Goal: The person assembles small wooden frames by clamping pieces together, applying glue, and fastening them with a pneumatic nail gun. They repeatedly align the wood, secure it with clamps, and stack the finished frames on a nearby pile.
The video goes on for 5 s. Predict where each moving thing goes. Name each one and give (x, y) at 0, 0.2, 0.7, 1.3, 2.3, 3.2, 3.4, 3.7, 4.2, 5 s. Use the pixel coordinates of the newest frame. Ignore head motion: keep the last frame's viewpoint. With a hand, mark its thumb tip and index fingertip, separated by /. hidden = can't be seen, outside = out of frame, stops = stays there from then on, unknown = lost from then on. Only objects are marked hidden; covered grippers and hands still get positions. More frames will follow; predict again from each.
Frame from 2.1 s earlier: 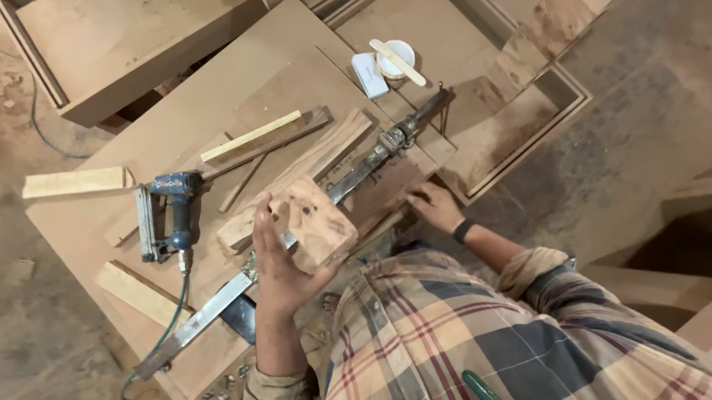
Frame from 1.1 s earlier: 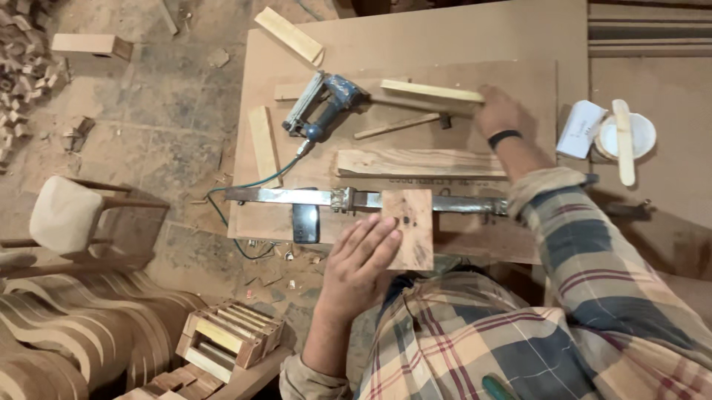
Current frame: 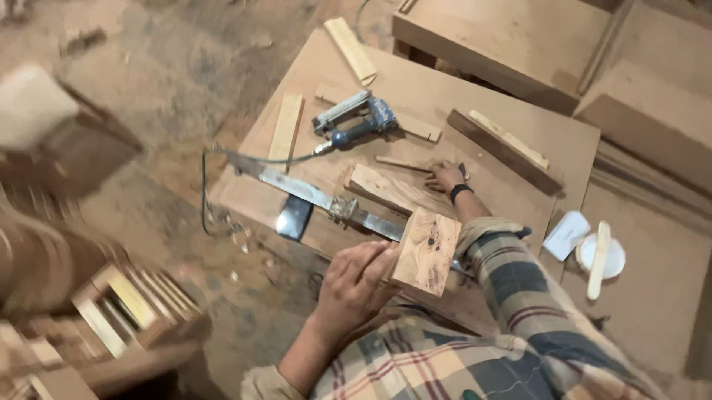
wooden frame with block ends: (425, 253) (424, 259) (429, 258) (435, 257) (445, 266) (443, 265) (443, 265) (445, 268) (451, 305) (428, 287)
wooden-handled hammer: (423, 168) (425, 176) (528, 183) (533, 334) (491, 333) (497, 307) (532, 315) (485, 313) (519, 381) (481, 334)
left hand: (399, 285)/(395, 250) (387, 307)/(379, 266) (402, 306)/(382, 235) (405, 296)/(435, 220) (410, 297)/(442, 231) (413, 295)/(438, 226) (417, 295)/(440, 226) (417, 301)/(421, 223) (394, 292)/(425, 275) (407, 280)/(407, 271)
right hand: (428, 157)/(429, 159) (466, 149)/(433, 159) (520, 213)/(530, 187) (583, 390)/(584, 367) outside/(545, 359) (556, 384)/(547, 342) (568, 381)/(553, 344) (513, 383)/(517, 349) outside (460, 376)/(479, 351)

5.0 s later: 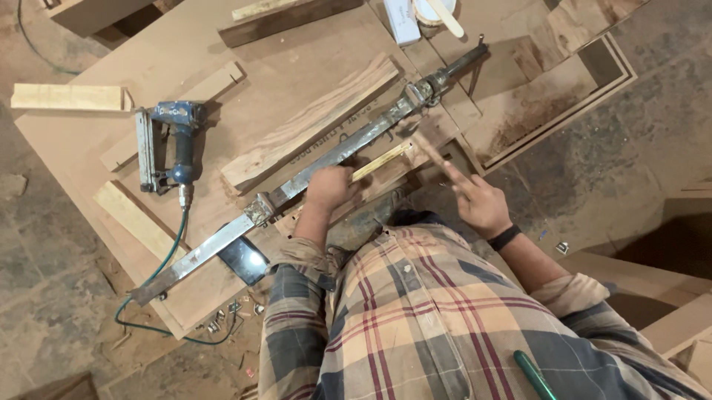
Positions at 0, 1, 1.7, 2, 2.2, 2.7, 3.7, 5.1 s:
wooden frame with block ends: (376, 172) (361, 182) (358, 188) (353, 189) (352, 189) (366, 197) (374, 175) (354, 170)
wooden-handled hammer: (434, 158) (444, 174) (404, 173) (488, 131) (513, 127) (506, 121) stops
left hand: (359, 187)/(352, 181) (296, 217)/(291, 209) (294, 216)/(273, 217) (281, 223)/(277, 226) (271, 221)/(286, 238) (298, 262)/(286, 244) (300, 229)/(295, 220) (281, 221)/(279, 216)
right hand: (457, 193)/(447, 166) (451, 195)/(447, 170) (443, 193)/(424, 174) (491, 163)/(491, 138) (501, 158)/(503, 138) (439, 154)/(439, 139) (438, 134)/(444, 120) (422, 128)/(433, 118)

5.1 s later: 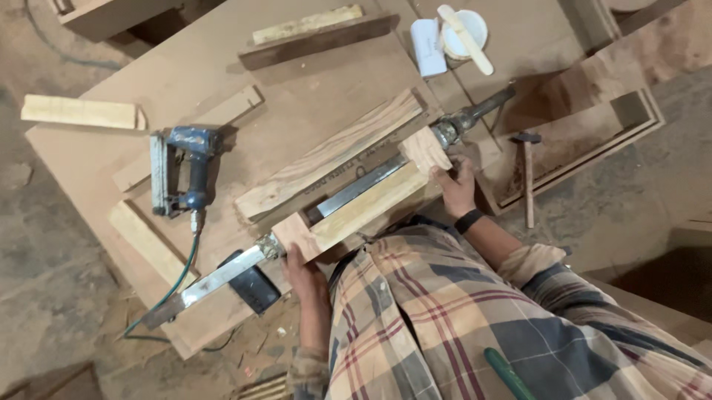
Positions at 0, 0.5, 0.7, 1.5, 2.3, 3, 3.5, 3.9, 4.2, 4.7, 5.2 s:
wooden frame with block ends: (367, 202) (370, 190) (369, 178) (373, 177) (362, 192) (359, 198) (366, 193) (369, 184) (361, 183) (357, 189) (357, 189)
dark plank with pale wood strip: (315, 36) (315, 36) (315, 36) (315, 36) (315, 36) (315, 36) (315, 36) (327, 37) (355, 75) (388, 218) (375, 214)
long metal bar clamp: (337, 201) (337, 201) (337, 201) (274, 241) (267, 246) stops
left hand: (292, 249)/(289, 240) (300, 241)/(315, 233) (300, 227)/(322, 228) (297, 245)/(296, 247) (327, 238)/(306, 204) (378, 208)/(357, 190) (380, 202)/(359, 186) (383, 195)/(359, 181) (387, 192)/(347, 158) (337, 243)/(342, 241) (317, 233)/(321, 225)
right hand: (437, 167)/(450, 157) (432, 155)/(430, 153) (435, 146)/(429, 158) (435, 142)/(429, 154) (425, 168)/(422, 174) (412, 195)/(408, 156) (409, 138)/(390, 118) (370, 58)/(374, 36) (414, 108)/(417, 90) (457, 197)/(448, 188) (435, 192)/(428, 187)

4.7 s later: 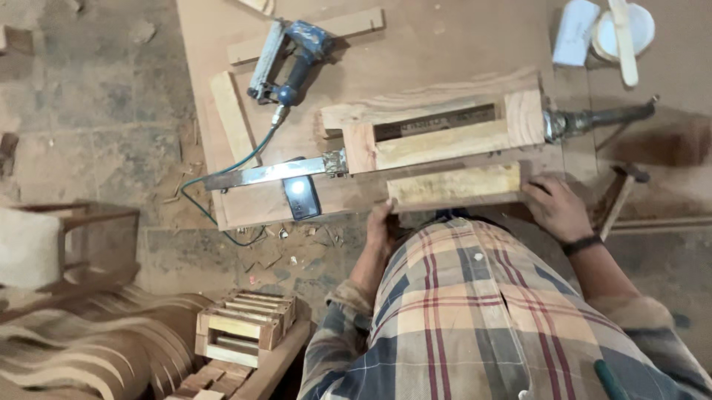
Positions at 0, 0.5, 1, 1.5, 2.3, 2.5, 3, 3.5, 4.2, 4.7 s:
dark plank with pale wood strip: (456, 188) (445, 180) (445, 181) (446, 177) (469, 173) (472, 174) (457, 174) (451, 168) (451, 165) hidden
left hand: (392, 195)/(395, 196) (378, 176)/(384, 172) (375, 182)/(370, 175) (378, 174)/(374, 185) (437, 198)/(420, 136) (437, 196)/(423, 131) (427, 187)/(421, 133) (411, 176)/(421, 130) (411, 160)/(418, 133) (415, 178)/(422, 136)
right hand: (533, 200)/(528, 187) (511, 187)/(507, 178) (500, 166)/(509, 160) (498, 161)/(509, 160) (505, 185)/(514, 170) (497, 175)/(511, 142) (485, 190)/(475, 137) (481, 182)/(476, 128) (481, 171)/(471, 129) (481, 174)/(458, 137)

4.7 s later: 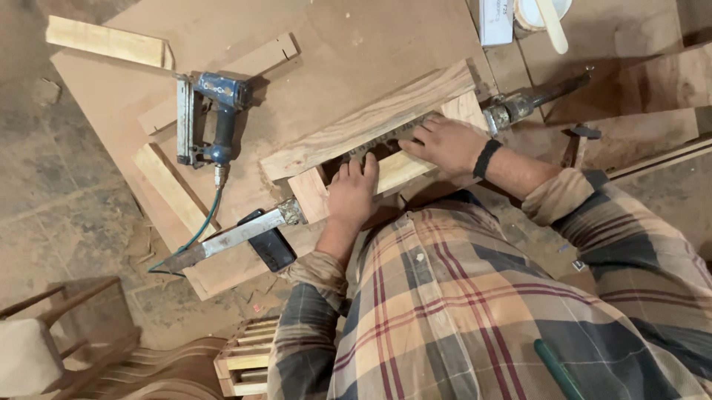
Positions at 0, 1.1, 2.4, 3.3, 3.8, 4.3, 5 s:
wooden frame with block ends: (392, 169) (401, 153) (380, 168) (391, 173) (404, 183) (406, 192) (403, 192)
long metal bar clamp: (290, 212) (290, 212) (290, 212) (286, 215) (289, 190) (286, 186) (371, 172)
left hand: (377, 196)/(370, 154) (381, 211)/(374, 188) (375, 196)/(360, 170) (402, 192)/(386, 146) (398, 186)/(391, 156) (398, 176)/(396, 162) (401, 175)/(397, 162)
right hand: (439, 175)/(407, 145) (390, 188)/(354, 157) (427, 175)/(415, 146) (550, 130)/(566, 117) (627, 43)/(621, 31) (603, 38)/(593, 42) (651, 106)/(654, 100)

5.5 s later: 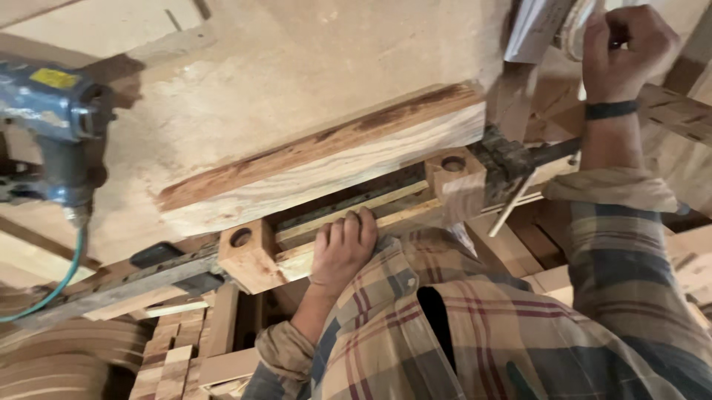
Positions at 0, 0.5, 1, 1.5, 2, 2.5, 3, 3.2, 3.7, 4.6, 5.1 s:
wooden frame with block ends: (362, 222) (368, 222) (360, 225) (354, 220) (356, 217) (359, 202) (351, 194) (352, 188) (355, 185) (353, 209) (360, 209)
wooden-handled hammer: (512, 202) (512, 202) (512, 202) (512, 202) (512, 202) (512, 202) (527, 195) (492, 203) (464, 201) (388, 265) (321, 261)
long metal bar clamp: (328, 211) (330, 208) (332, 205) (334, 204) (215, 266) (202, 240) stops
left hand: (362, 220)/(362, 205) (361, 218)/(360, 204) (363, 224)/(361, 207) (363, 216)/(360, 206) (353, 212)/(355, 198) (360, 221)/(351, 186) (346, 221)/(340, 181) (349, 214)/(338, 172) (354, 209)/(342, 172) (284, 233)/(224, 216) (283, 231)/(226, 224)

